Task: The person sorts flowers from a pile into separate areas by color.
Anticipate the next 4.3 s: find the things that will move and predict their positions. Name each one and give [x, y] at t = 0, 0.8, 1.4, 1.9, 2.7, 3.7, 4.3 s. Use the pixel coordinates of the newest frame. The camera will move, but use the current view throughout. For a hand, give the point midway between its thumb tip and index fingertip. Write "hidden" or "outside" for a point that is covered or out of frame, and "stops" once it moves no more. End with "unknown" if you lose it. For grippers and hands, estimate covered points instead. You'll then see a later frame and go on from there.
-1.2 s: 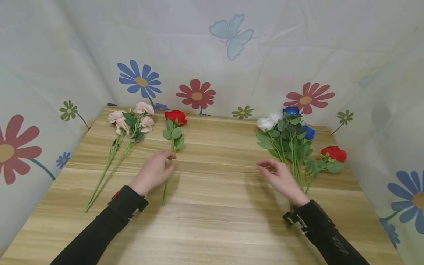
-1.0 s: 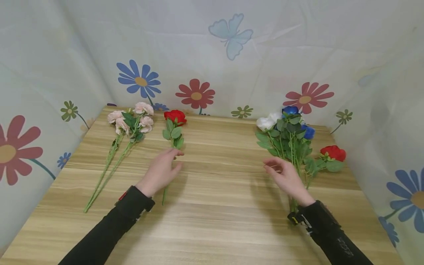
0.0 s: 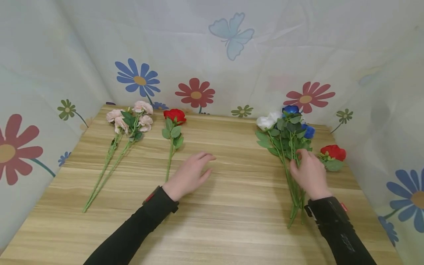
blue rose: [292, 137] [292, 137] [292, 138] [294, 135] [287, 124] [233, 137] [217, 149]
left hand: [217, 163] [222, 150] [221, 151] [221, 151] [218, 150] [211, 146] [211, 147]
right hand: [295, 156] [295, 156] [293, 162] [296, 160] [284, 154] [236, 165] [222, 171]

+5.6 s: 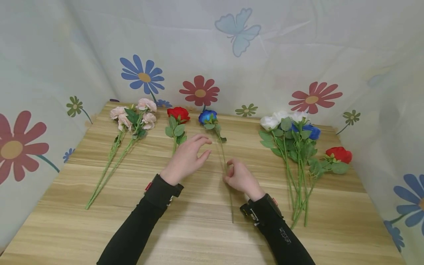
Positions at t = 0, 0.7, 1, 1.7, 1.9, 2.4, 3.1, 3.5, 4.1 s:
left hand: [215, 147] [214, 146] [214, 146] [214, 148] [214, 152] [219, 159] [230, 167] stops
right hand: [228, 170] [221, 172] [220, 170] [232, 163] [239, 161] [258, 163] [298, 168] [298, 171] [290, 170]

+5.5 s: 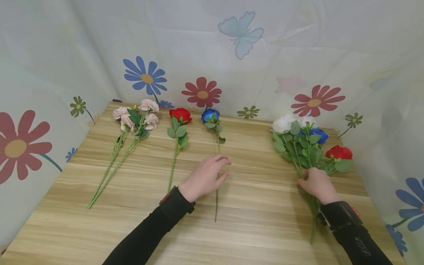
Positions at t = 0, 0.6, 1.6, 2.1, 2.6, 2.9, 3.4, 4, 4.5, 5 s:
white rose: [295, 146] [297, 148] [278, 138] [251, 147] [249, 153] [251, 154] [254, 155] stops
left hand: [233, 167] [231, 166] [226, 161] stops
right hand: [304, 180] [304, 180] [277, 175] [256, 180] [253, 183] [255, 183] [259, 182] [259, 180] stops

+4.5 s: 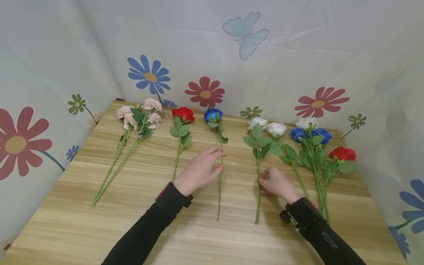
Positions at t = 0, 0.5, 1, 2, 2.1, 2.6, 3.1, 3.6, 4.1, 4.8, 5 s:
white rose: [291, 160] [291, 160] [291, 160] [292, 161] [292, 161] [292, 161] [294, 154] [294, 147] [274, 140] [258, 147] [257, 150]
left hand: [229, 159] [229, 160] [230, 162] [260, 185] [262, 187] [266, 193] [263, 190] [261, 184] [246, 168] [233, 160] [233, 159]
right hand: [261, 179] [260, 178] [275, 171] [302, 180] [302, 181] [303, 183] [299, 179] [294, 174] [276, 172] [267, 171] [265, 173]

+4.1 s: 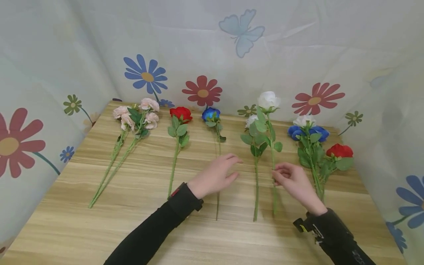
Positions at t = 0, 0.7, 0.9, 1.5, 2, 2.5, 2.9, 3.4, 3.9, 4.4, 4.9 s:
white rose: [272, 138] [256, 145] [255, 149] [253, 153] [254, 153] [255, 152] stops
left hand: [244, 167] [232, 159] [231, 158] [230, 158] [230, 158] [230, 158] [230, 158] [229, 158] [225, 158] [221, 163] [223, 165]
right hand: [274, 170] [265, 169] [263, 172] [260, 174] [261, 181] [263, 178] [264, 179] [265, 178] [269, 173] [281, 172] [294, 169]

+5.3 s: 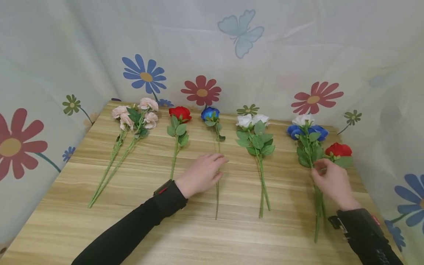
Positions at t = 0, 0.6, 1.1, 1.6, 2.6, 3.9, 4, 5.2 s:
red rose: [332, 160] [332, 160] [332, 160] [324, 167] [326, 162] [283, 144] [280, 144] [257, 141]
left hand: [228, 165] [232, 169] [232, 170] [232, 170] [232, 171] [239, 170] [239, 170] [248, 172]
right hand: [314, 165] [330, 179] [324, 182] [319, 184] [319, 172] [280, 156] [278, 155] [256, 152]

